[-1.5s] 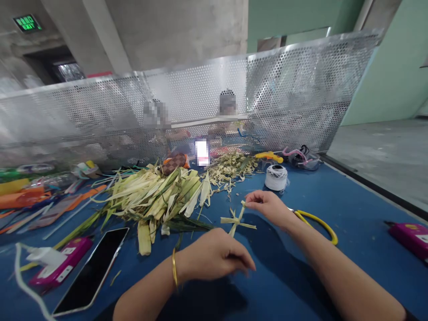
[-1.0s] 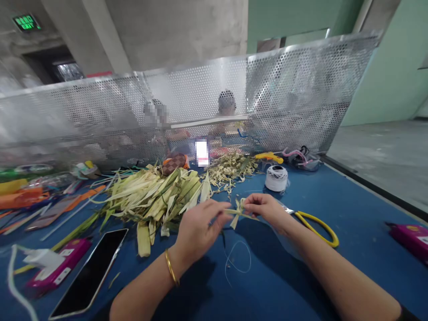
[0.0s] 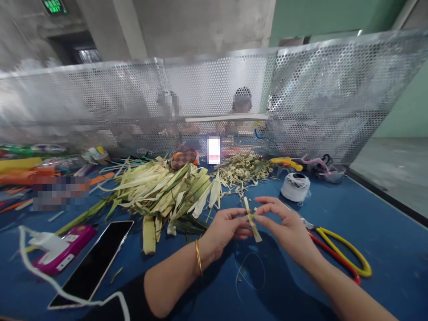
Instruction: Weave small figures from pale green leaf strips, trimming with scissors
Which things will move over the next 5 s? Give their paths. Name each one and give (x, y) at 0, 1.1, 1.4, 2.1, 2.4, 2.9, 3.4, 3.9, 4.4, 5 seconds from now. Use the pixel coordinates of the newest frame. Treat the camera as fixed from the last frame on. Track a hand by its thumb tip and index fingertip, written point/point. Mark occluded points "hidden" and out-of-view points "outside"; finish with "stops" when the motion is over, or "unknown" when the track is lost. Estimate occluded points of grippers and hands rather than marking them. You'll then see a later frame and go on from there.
pale green woven leaf figure: (251, 218) (251, 219) (248, 216) (258, 219) (257, 217) (254, 218) (249, 223) (252, 225) (241, 214) (241, 215)
left hand: (254, 220)/(255, 213) (257, 219)/(257, 220) (252, 219)/(252, 218) (258, 226)/(260, 221) (263, 222)/(255, 216) (259, 221)/(252, 217) (256, 223)/(249, 218) (258, 222)/(257, 231) (246, 214)/(245, 223) (246, 213)/(249, 221)
right hand: (258, 214)/(258, 218) (262, 213)/(255, 211) (259, 221)/(249, 228) (257, 214)/(263, 203) (258, 211)/(265, 204) (255, 213)/(260, 204) (256, 220)/(251, 223) (263, 220)/(254, 224) (255, 224)/(241, 207) (245, 232)/(242, 200)

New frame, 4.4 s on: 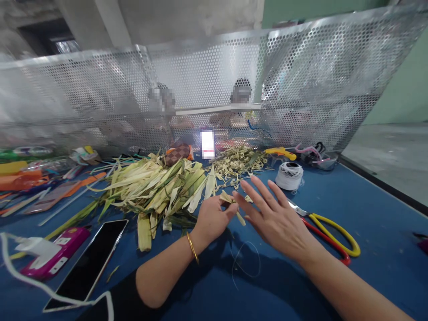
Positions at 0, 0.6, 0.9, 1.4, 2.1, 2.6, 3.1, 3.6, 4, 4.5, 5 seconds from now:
pale green woven leaf figure: (234, 206) (234, 207) (239, 213) (241, 218) (241, 215) (244, 215) (238, 217) (243, 213) (237, 217) (243, 217) (244, 216)
left hand: (240, 206)/(239, 214) (240, 205)/(242, 212) (248, 212)/(246, 218) (250, 217)/(247, 220) (250, 214)/(244, 211) (245, 218)/(246, 218) (245, 215)/(240, 212) (243, 216)/(244, 217) (245, 216)/(242, 215) (255, 222)/(248, 215) (250, 215)/(245, 216)
right hand: (248, 215)/(234, 200) (239, 223)/(234, 192) (254, 213)/(237, 209) (253, 216)/(246, 219) (249, 211)/(248, 220) (247, 216)/(254, 226) (248, 212)/(243, 217) (246, 211)/(247, 217) (249, 214)/(239, 213) (249, 211)/(252, 221) (249, 210)/(251, 219)

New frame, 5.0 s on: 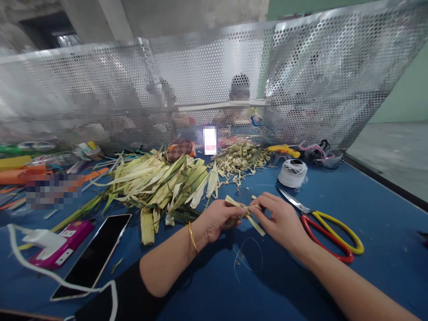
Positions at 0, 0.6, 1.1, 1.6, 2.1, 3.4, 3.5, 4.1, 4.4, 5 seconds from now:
pale green woven leaf figure: (246, 212) (246, 210) (246, 210) (244, 212) (235, 202) (248, 218) (244, 214) (239, 205) (246, 222) (252, 214)
thin translucent thread: (248, 256) (248, 256) (248, 256) (248, 256) (248, 256) (260, 238) (261, 236) hidden hidden hidden
left hand: (253, 212)/(248, 212) (251, 207)/(247, 207) (253, 210)/(249, 208) (247, 213)/(250, 217) (235, 195)/(237, 198) (252, 213)/(250, 213) (251, 211)/(249, 212) (245, 204)/(241, 206) (256, 223)/(253, 226) (259, 215)/(253, 210)

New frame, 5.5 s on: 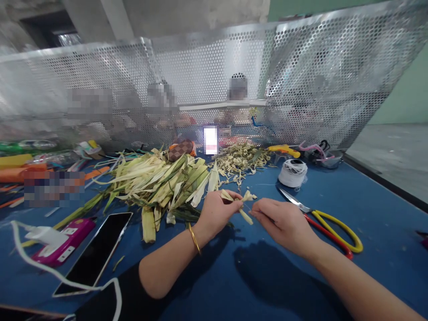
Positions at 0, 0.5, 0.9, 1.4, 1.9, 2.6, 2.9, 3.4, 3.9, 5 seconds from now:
pale green woven leaf figure: (240, 203) (257, 228) (238, 200) (244, 215) (252, 214) (245, 218) (255, 222) (243, 209) (256, 225) (249, 221)
left hand: (244, 205)/(244, 204) (266, 231)/(251, 212) (244, 200)/(242, 198) (250, 216)/(247, 208) (260, 217)/(253, 210) (248, 222)/(247, 213) (263, 225)/(250, 212) (244, 210)/(244, 208) (261, 229)/(248, 213) (244, 222)/(246, 212)

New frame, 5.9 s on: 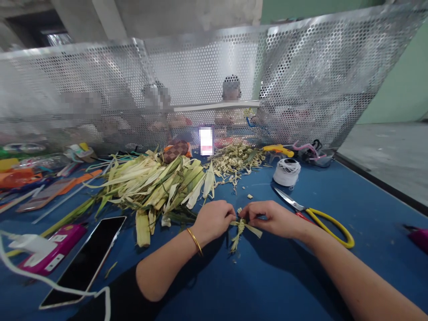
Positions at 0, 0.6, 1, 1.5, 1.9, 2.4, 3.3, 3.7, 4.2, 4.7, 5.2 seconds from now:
thin translucent thread: hidden hidden hidden (246, 215) (240, 203) hidden hidden hidden hidden hidden hidden
left hand: (234, 217)/(234, 222) (241, 215)/(236, 219) (242, 207)/(236, 214) (246, 221)/(247, 220) (250, 218)/(244, 221) (250, 216)/(242, 218) (244, 217)/(241, 214) (243, 217)/(241, 214) (239, 217)/(241, 216) (240, 212)/(243, 215) (240, 211)/(243, 213)
right hand: (250, 222)/(256, 228) (244, 226)/(252, 233) (245, 225)/(250, 232) (242, 211)/(249, 217) (247, 210)/(240, 205) (247, 217)/(247, 221) (249, 224)/(251, 229) (245, 219)/(238, 214) (246, 223)/(238, 216) (245, 217)/(239, 216) (244, 214)/(247, 215)

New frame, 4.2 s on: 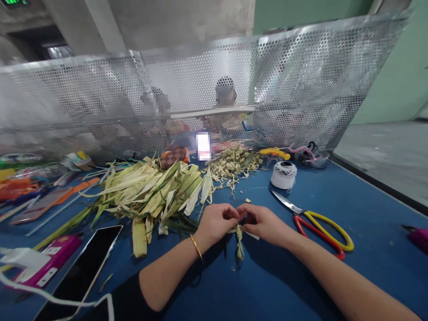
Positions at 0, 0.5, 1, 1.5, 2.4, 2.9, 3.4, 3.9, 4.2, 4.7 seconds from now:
pale green woven leaf figure: (239, 233) (237, 229) (241, 229) (242, 225) (241, 218) (240, 219) (241, 222) (239, 229) stops
left hand: (237, 222)/(238, 221) (238, 217)/(242, 220) (238, 216)/(241, 219) (233, 211)/(235, 214) (229, 210)/(230, 214) (229, 208)/(229, 213) (238, 203)/(233, 207) (237, 215)/(237, 220) (236, 215)/(236, 221) (240, 213)/(239, 217)
right hand: (244, 228)/(236, 221) (242, 223)/(237, 222) (242, 219)/(245, 220) (253, 223)/(255, 223) (249, 207)/(254, 210) (245, 206)/(250, 211) (243, 209)/(248, 213) (243, 219)/(246, 220) (247, 221)/(248, 222) (242, 215)/(246, 218)

